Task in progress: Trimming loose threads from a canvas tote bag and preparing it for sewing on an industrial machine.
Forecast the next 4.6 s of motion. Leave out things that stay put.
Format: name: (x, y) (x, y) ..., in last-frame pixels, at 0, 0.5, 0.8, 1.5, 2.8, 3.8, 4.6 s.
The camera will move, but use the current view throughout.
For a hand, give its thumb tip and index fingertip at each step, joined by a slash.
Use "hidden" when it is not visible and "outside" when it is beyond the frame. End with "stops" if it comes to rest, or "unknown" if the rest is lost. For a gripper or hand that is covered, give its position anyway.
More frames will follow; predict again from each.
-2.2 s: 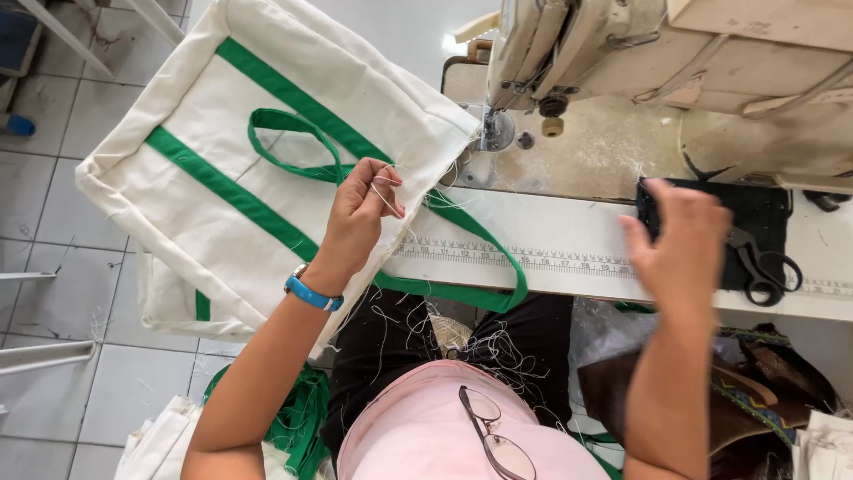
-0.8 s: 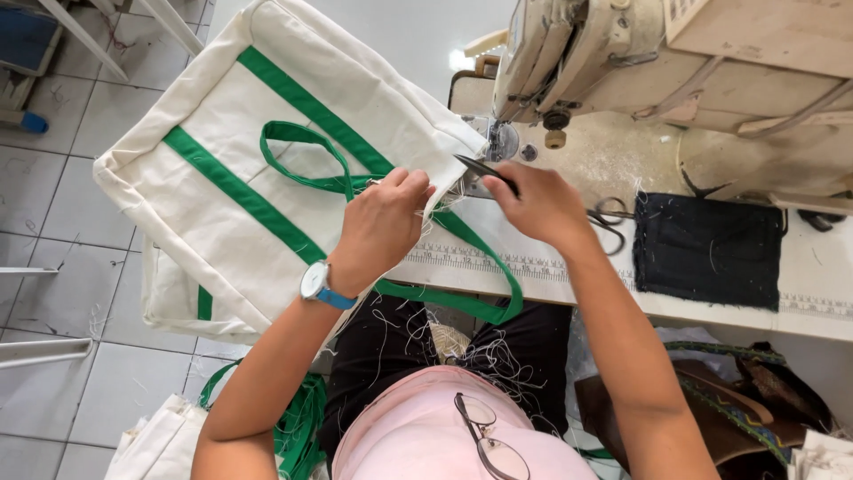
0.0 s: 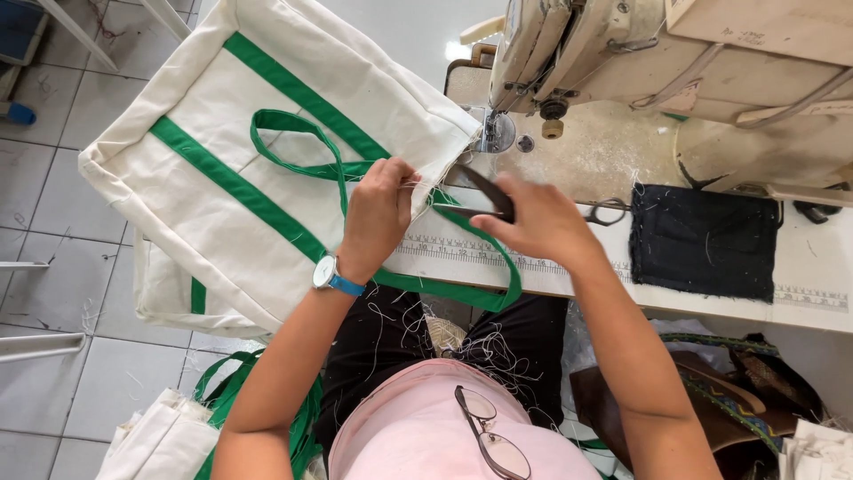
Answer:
large black scissors: (522, 208) (530, 203) (515, 227) (502, 211) (596, 230) (581, 228) (703, 219)
bunch of loose white threads: (418, 192) (363, 197) (401, 256) (383, 252) hidden hidden hidden
left hand: (409, 177)/(411, 178) (366, 178)/(372, 184) (406, 253)/(388, 225) (381, 235)/(378, 240) (19, 384)/outside (429, 160)/(420, 164) (147, 178)/(143, 162)
right hand: (477, 225)/(493, 210) (482, 193)/(489, 197) (473, 224)/(481, 220) (435, 203)/(454, 200) (541, 221)/(558, 214) (524, 224)/(534, 210) (645, 182)/(650, 171)

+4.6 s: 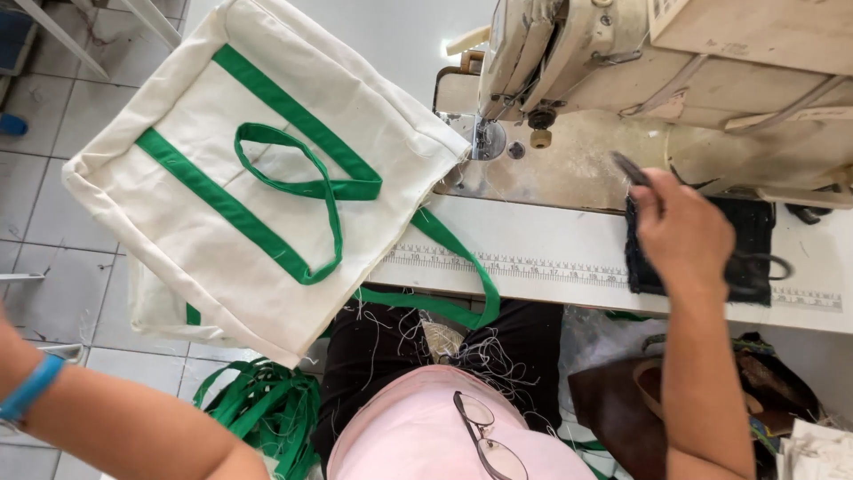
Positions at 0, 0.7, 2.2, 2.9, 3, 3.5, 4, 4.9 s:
white canvas tote bag with green handles: (263, 173) (261, 180) (262, 174) (270, 179) (268, 177) (267, 174) (265, 209) (264, 198)
large black scissors: (693, 227) (622, 233) (583, 226) (540, 206) (562, 219) (691, 224) (703, 218) (703, 218)
left hand: (131, 199)/(126, 183) (447, 157)/(444, 153) (460, 174)/(464, 170) (447, 153)/(446, 153) (428, 142)/(428, 140) (424, 195)/(425, 180) (431, 155)/(423, 115) (407, 240)/(401, 228)
right hand: (635, 188)/(640, 177) (576, 207)/(579, 204) (529, 202)/(535, 208) (490, 188)/(493, 198) (504, 196)/(513, 207) (645, 182)/(658, 160) (483, 141)/(489, 139) (448, 241)/(439, 222)

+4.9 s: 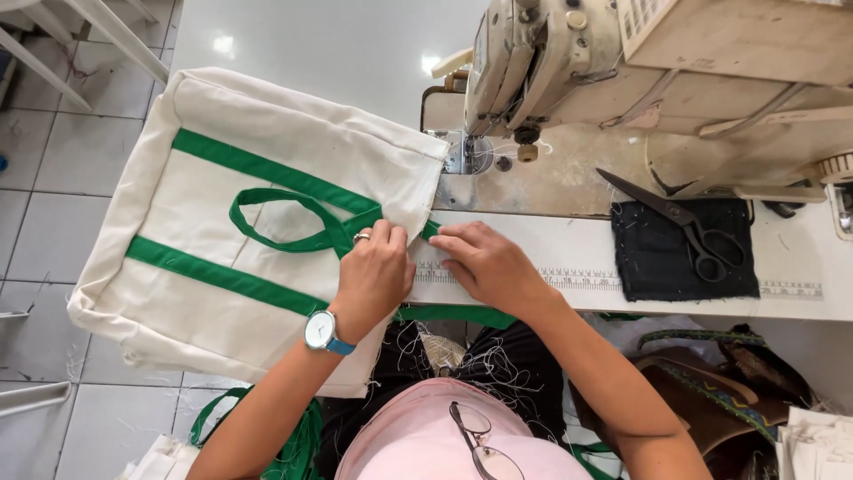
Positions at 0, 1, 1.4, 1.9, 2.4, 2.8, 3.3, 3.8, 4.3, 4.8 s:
white canvas tote bag with green handles: (260, 229) (287, 220) (295, 220) (300, 222) (297, 218) (301, 220) (301, 222) (310, 225) (306, 225) (303, 207)
left hand: (403, 261)/(397, 249) (386, 261)/(388, 263) (396, 211)/(413, 213) (458, 246)/(426, 214) (395, 219)/(411, 198) (406, 193)/(416, 202) (433, 221)/(457, 208) (437, 339)/(435, 346) (434, 301)/(448, 259) (408, 246)/(407, 213)
right hand: (444, 260)/(434, 242) (457, 253)/(443, 239) (472, 253)/(462, 254) (457, 251)/(443, 234) (460, 260)/(454, 238) (437, 262)/(433, 234) (434, 266)/(434, 248) (446, 262)/(435, 239) (446, 265)/(446, 243) (443, 262)/(433, 243)

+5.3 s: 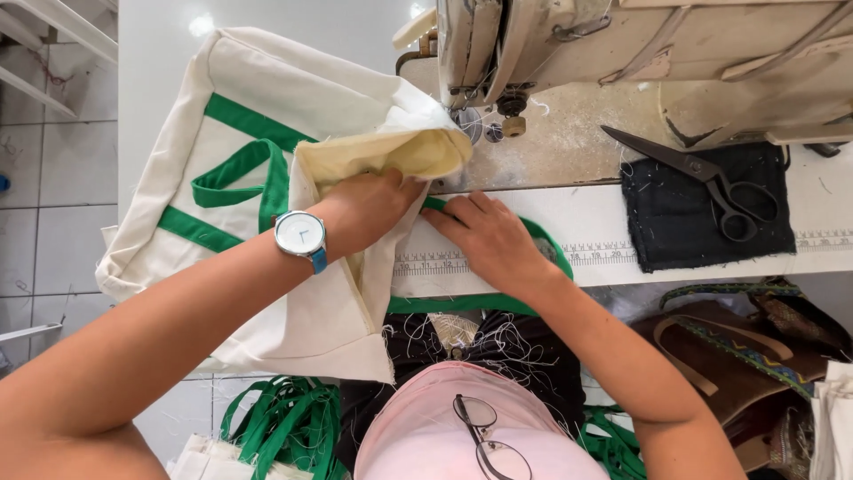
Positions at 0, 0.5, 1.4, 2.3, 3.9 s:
white canvas tote bag with green handles: (283, 203) (284, 201) (332, 213) (331, 202) (326, 196)
left hand: (382, 198)/(405, 191) (412, 202)/(413, 199) (427, 185)/(448, 179) (439, 155)/(433, 155) (421, 146)/(428, 118)
right hand: (453, 222)/(429, 213) (456, 209)/(437, 211) (468, 168)/(462, 158) (476, 163)/(461, 152) (560, 140)/(561, 138)

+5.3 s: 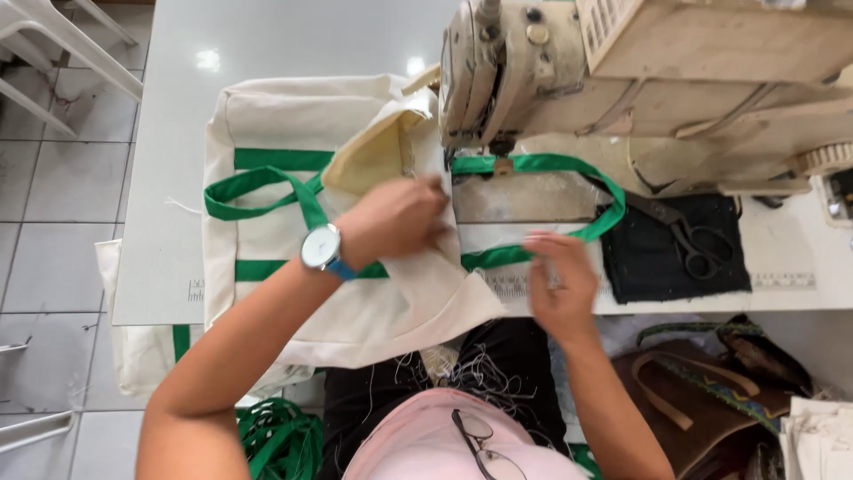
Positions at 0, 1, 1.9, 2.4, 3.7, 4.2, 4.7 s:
large black scissors: (673, 221) (673, 221) (673, 221) (665, 209) (493, 344) (509, 334) (710, 243)
left hand: (442, 238)/(435, 219) (459, 280)/(459, 228) (411, 250)/(410, 253) (461, 261)/(418, 199) (427, 241)/(416, 252) (367, 262)/(371, 270) (270, 346)/(254, 290)
right hand: (540, 253)/(529, 242) (477, 319)/(474, 308) (661, 226)/(663, 211) (664, 227)/(669, 200) (546, 367)/(530, 402) (554, 386)/(542, 394) (723, 294)/(737, 275)

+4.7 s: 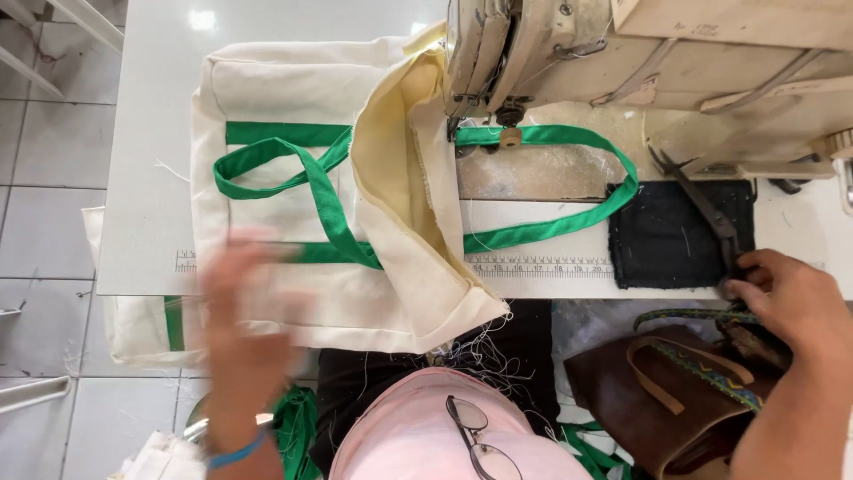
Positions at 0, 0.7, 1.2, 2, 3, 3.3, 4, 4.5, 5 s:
white canvas tote bag with green handles: (333, 193) (332, 182) (325, 151) (327, 68) (327, 153) (330, 150) (320, 69) (330, 104) (327, 108)
left hand: (260, 323)/(243, 265) (456, 285)/(458, 242) (435, 258)/(445, 227) (431, 168)/(432, 148) (455, 303)/(459, 292) (447, 275)/(467, 278) (393, 189)/(333, 158) (360, 210)/(418, 223) (375, 223)/(374, 237)
right hand: (732, 282)/(748, 263) (485, 264)/(457, 249) (472, 239)/(449, 222) (476, 174)/(459, 160) (465, 219)/(463, 203) (462, 235)/(450, 224) (433, 228)/(430, 232) (467, 209)/(469, 221) (466, 218)/(452, 206)

